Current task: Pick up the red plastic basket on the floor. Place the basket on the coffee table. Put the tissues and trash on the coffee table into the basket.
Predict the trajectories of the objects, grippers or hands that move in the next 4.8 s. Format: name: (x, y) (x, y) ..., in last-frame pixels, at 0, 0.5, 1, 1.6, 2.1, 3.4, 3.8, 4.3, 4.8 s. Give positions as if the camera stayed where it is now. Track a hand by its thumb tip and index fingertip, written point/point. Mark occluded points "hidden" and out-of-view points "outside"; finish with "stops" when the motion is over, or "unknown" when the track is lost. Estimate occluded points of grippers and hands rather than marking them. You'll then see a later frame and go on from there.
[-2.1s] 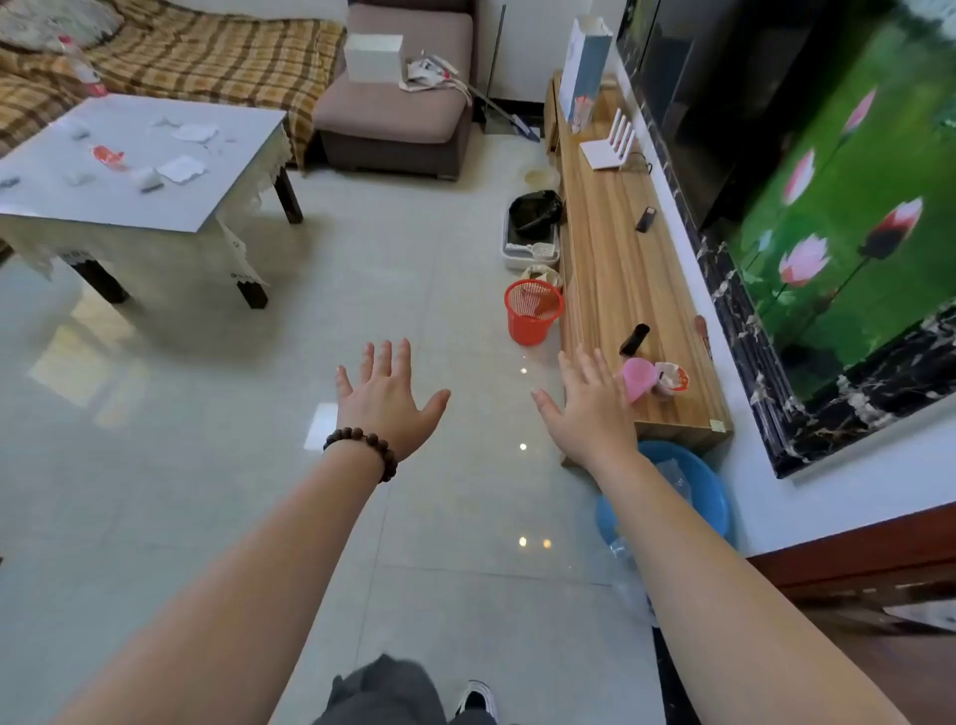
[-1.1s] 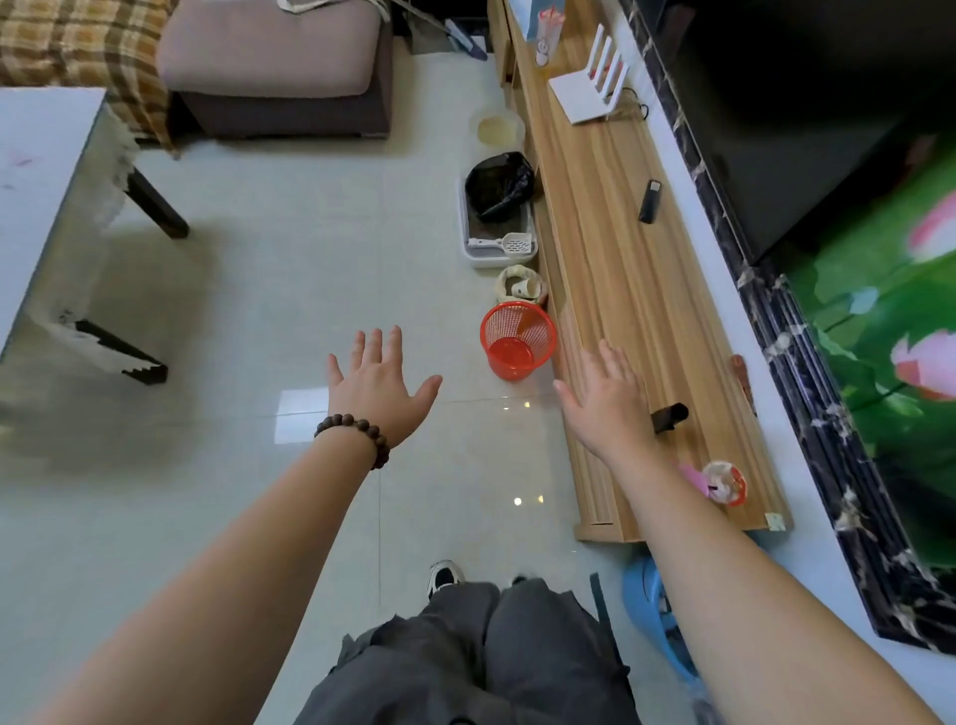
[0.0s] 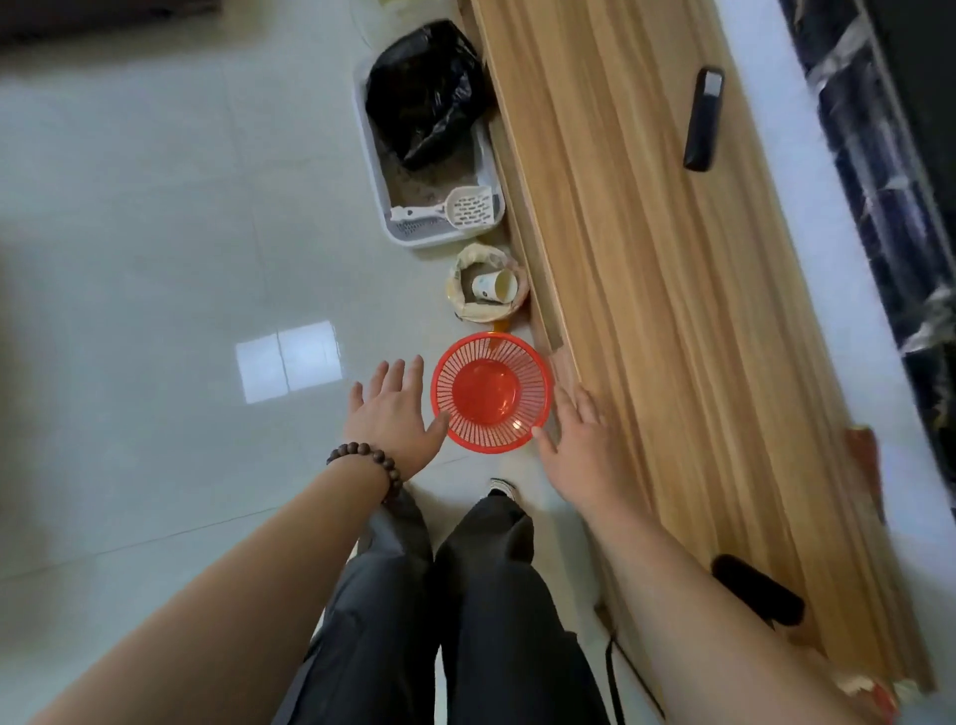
red plastic basket: (491, 392) (490, 393) (443, 327) outside outside outside outside outside outside
left hand: (449, 403)/(413, 351) (453, 379)/(439, 360) (342, 315)/(331, 283) outside unknown
right hand: (536, 420)/(561, 377) (524, 410)/(552, 382) (539, 340)/(556, 283) outside outside unknown

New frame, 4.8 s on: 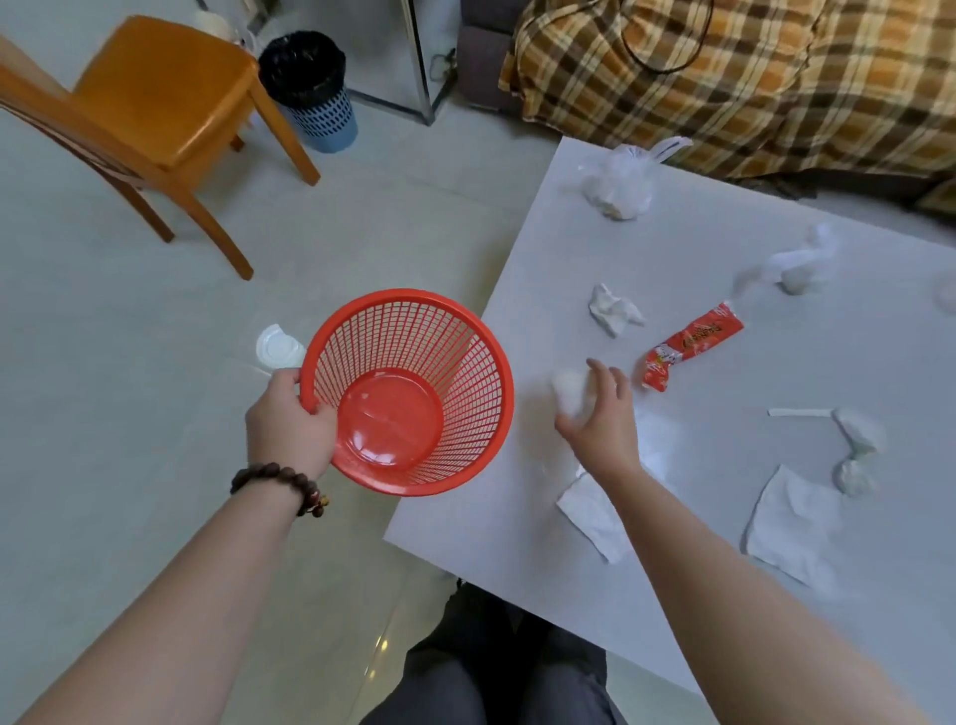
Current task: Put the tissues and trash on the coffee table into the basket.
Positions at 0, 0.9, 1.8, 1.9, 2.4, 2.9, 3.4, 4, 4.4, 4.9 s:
red plastic basket: (406, 392) (529, 415) (525, 487) (545, 494) (640, 539) (679, 548) (711, 550) (861, 598) (911, 623) (829, 583)
small folded white tissue: (571, 392) (521, 417) (511, 491) (528, 496) hidden hidden hidden hidden hidden hidden
flat white tissue sheet: (595, 514) (595, 514) (657, 485) (674, 484) (636, 561) (680, 572) (715, 572) (863, 654) outside (875, 635)
clear pinkish plastic packet: (751, 606) (751, 606) (751, 606) (751, 606) (751, 606) (751, 606) (787, 611) (895, 548) (740, 534) (723, 552)
left hand: (318, 402)/(314, 378) (446, 433)/(438, 405) (460, 526)/(446, 498) (477, 529)/(465, 500) (559, 550)/(551, 523) (610, 557)/(602, 527) (646, 570)/(632, 533) (766, 593)/(756, 559) (764, 602)/(785, 581) (731, 586)/(720, 556)
right hand: (560, 412)/(588, 359) (654, 454)/(689, 400) (680, 492)/(683, 487) (692, 494)/(695, 477) (689, 545)/(704, 478) (828, 671)/(845, 588) (856, 662)/(845, 608) outside (797, 630)/(833, 523) outside

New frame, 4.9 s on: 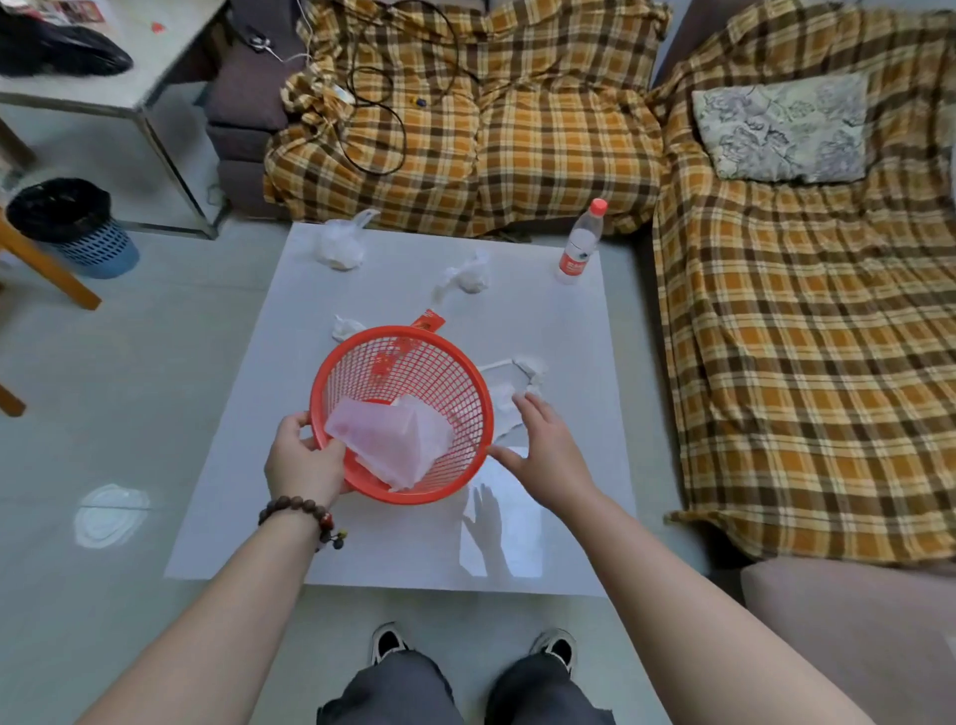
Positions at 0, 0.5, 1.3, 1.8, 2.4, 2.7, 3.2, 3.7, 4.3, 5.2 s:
red plastic basket: (400, 414) (499, 432) (520, 424) (495, 400) (524, 432) (536, 436) (537, 440) (543, 501) (536, 429) (517, 425)
flat white tissue sheet: (423, 431) (535, 442) (550, 412) (513, 385) (520, 407) (532, 415) (541, 421) (540, 472) (541, 416) hidden
clear pinkish plastic packet: (373, 435) (480, 457) (512, 456) (495, 435) (529, 453) (543, 463) (538, 467) (543, 522) (535, 461) (518, 448)
twisted white tissue wad: (530, 372) (530, 372) (530, 372) (530, 372) (534, 391) (520, 362) (572, 440) (583, 484) (579, 435) (552, 418)
flat white tissue sheet: (503, 408) (503, 408) (503, 408) (503, 408) (503, 408) (503, 408) (503, 408) (503, 408) (496, 374) (510, 409)
left hand: (339, 434)/(326, 417) (467, 479)/(437, 459) (527, 479)/(491, 482) (516, 445)/(486, 454) (565, 468)/(552, 473) (578, 471)/(568, 479) (587, 478)/(570, 497) (591, 545)/(587, 548) (570, 474)/(554, 477) (552, 461)/(540, 474)
right hand: (487, 443)/(517, 390) (720, 455)/(723, 424) (686, 359)/(668, 332) (595, 332)/(571, 313) (542, 370)/(530, 380) (527, 352)/(525, 356) (540, 401)/(516, 403) (520, 411)/(497, 418) (524, 373)/(514, 380) (502, 355)/(490, 363)

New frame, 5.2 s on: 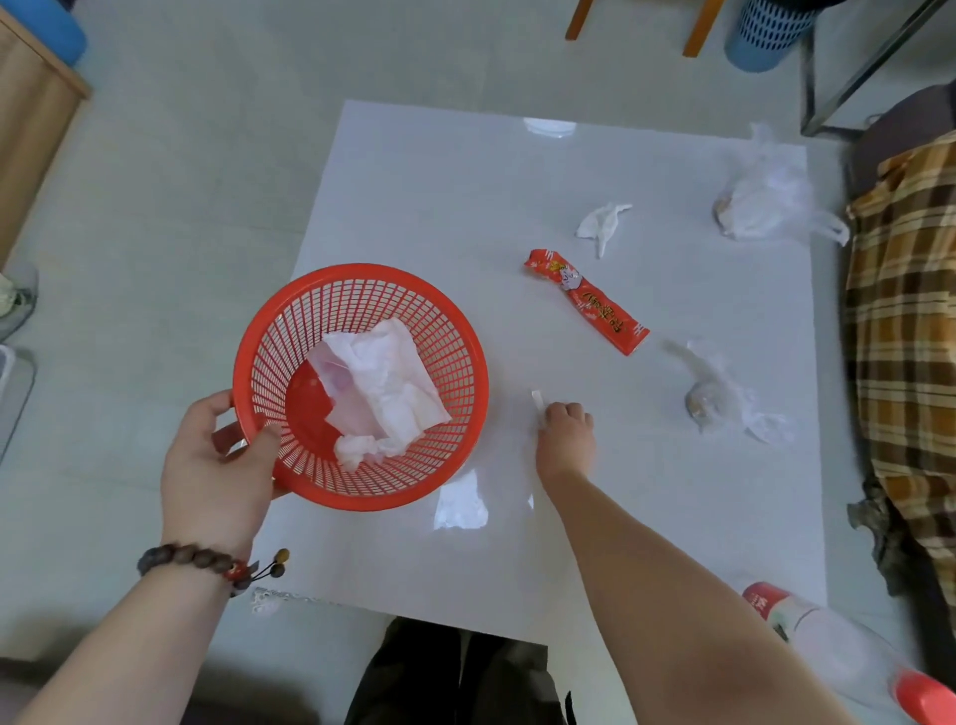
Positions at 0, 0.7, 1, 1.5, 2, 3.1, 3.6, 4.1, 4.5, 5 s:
red plastic basket: (360, 387) (394, 430) (461, 460) (606, 521) (716, 606) (824, 700) (798, 569) (835, 555) outside (788, 576)
clear pinkish plastic packet: (338, 392) (349, 412) (418, 446) (570, 501) (679, 620) hidden hidden hidden hidden hidden
twisted white tissue wad: (363, 448) (365, 505) (411, 539) (557, 598) (682, 704) hidden hidden hidden hidden hidden
flat white tissue sheet: (387, 380) (404, 431) (470, 423) (623, 528) (737, 608) (790, 641) (765, 587) (853, 581) outside (831, 582)
thin white paper strip: (538, 402) (453, 378) (388, 466) (508, 552) (627, 680) hidden hidden hidden hidden hidden
plastic bottle with red cap: (841, 653) (841, 653) (841, 653) (841, 653) outside (658, 641) (651, 545) (729, 597) outside (759, 655)
left hand: (275, 421)/(253, 393) (300, 451)/(286, 410) (350, 448)/(337, 412) (518, 499)/(499, 454) (620, 630)/(601, 585) (676, 689)/(664, 668) (693, 582)/(648, 545) (843, 662)/(729, 632) outside (856, 704)/(786, 724)
right hand: (557, 436)/(550, 419) (480, 428)/(469, 421) (462, 466)/(476, 416) (923, 717)/outside outside outside/(723, 615) outside outside outside (951, 396)/(887, 353)

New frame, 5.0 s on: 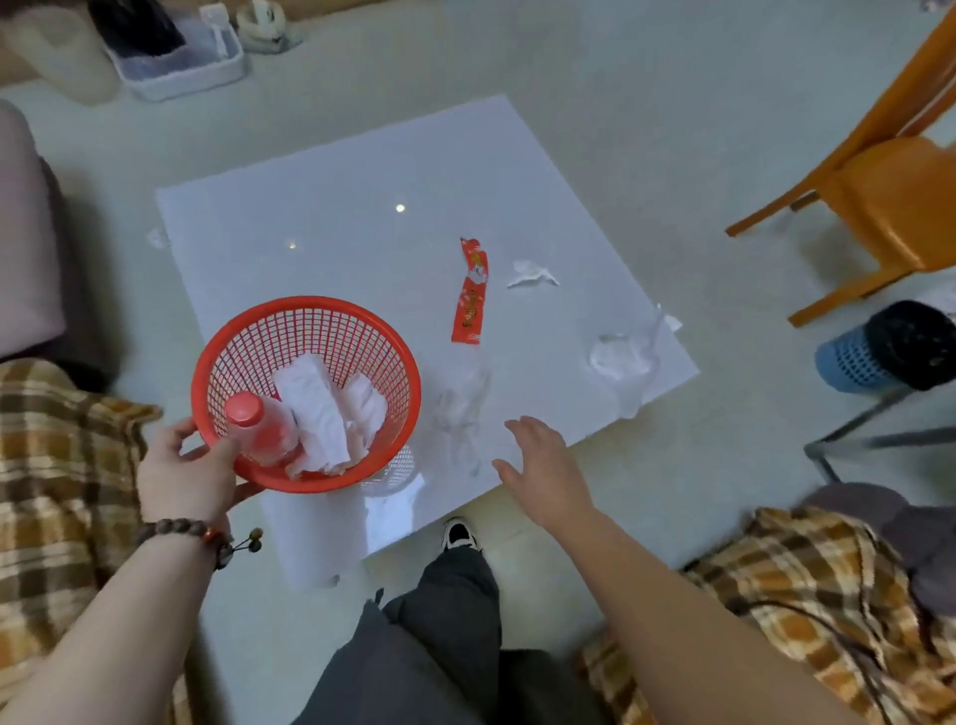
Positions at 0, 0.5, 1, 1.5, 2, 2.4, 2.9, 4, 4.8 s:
red plastic basket: (306, 393) (327, 397) (334, 419) (370, 361) (372, 341) (367, 344) (369, 339) (441, 290) (430, 307)
flat white tissue sheet: (314, 410) (328, 405) (339, 426) (351, 367) (366, 355) (369, 350) (372, 350) (425, 295) (421, 302)
plastic bottle with red cap: (260, 426) (290, 438) (310, 469) (336, 410) (339, 388) (341, 387) (344, 382) (403, 333) (400, 344)
small knotted clear plastic bag: (459, 411) (459, 411) (451, 431) (390, 308) (374, 299) (374, 302) (374, 299) (420, 256) (457, 255)
red snack wrapper: (471, 292) (471, 292) (471, 292) (471, 292) (471, 292) (471, 292) (506, 324) (459, 286) (446, 297)
left hand: (243, 433)/(214, 416) (281, 450)/(245, 441) (312, 478)/(273, 479) (331, 419)/(301, 412) (334, 393)/(303, 388) (340, 385)/(303, 391) (346, 380)/(309, 387) (397, 335)/(376, 321) (398, 346)/(371, 337)
right hand: (498, 456)/(511, 418) (462, 425)/(447, 383) (461, 404)/(449, 400) (419, 296)/(391, 274) (469, 280)/(452, 256) (488, 294)/(459, 275) (500, 306)/(495, 307) (467, 271)/(435, 249) (534, 271)/(521, 274)

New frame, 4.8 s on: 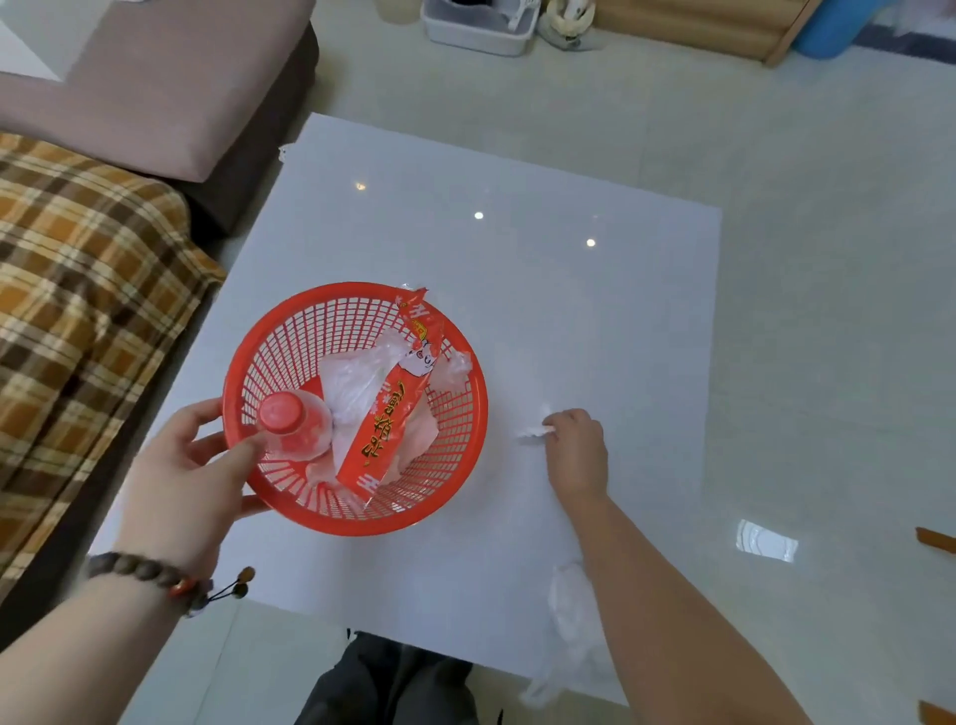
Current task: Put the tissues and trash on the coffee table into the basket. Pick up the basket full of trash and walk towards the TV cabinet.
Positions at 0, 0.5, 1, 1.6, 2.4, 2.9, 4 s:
red plastic basket: (356, 408) (379, 448) (363, 505) (413, 512) (446, 592) (465, 621) outside
flat white tissue sheet: (350, 396) (331, 457) (330, 518) (403, 519) hidden hidden hidden
plastic bottle with red cap: (293, 423) (293, 452) (280, 510) (348, 529) (347, 606) (352, 627) outside
small knotted clear plastic bag: (445, 368) (487, 414) (460, 466) (510, 485) hidden hidden hidden
red snack wrapper: (391, 407) (233, 604) outside (453, 617) hidden hidden hidden
small crumpled white tissue: (536, 432) (323, 344) (320, 439) (385, 464) (392, 510) (405, 521) outside
bulky white plastic bag: (575, 628) (575, 628) (575, 628) (561, 623) (467, 697) (478, 668) outside
left hand: (264, 432)/(244, 401) (270, 455)/(254, 422) (255, 521)/(240, 480) (320, 545)/(299, 502) (312, 614)/(291, 562) (309, 625)/(290, 577) outside
right hand: (560, 434)/(548, 423) (345, 383)/(324, 341) (551, 583)/(593, 522) (584, 626)/(591, 580) (537, 685)/(542, 615) (599, 686)/(721, 584) outside

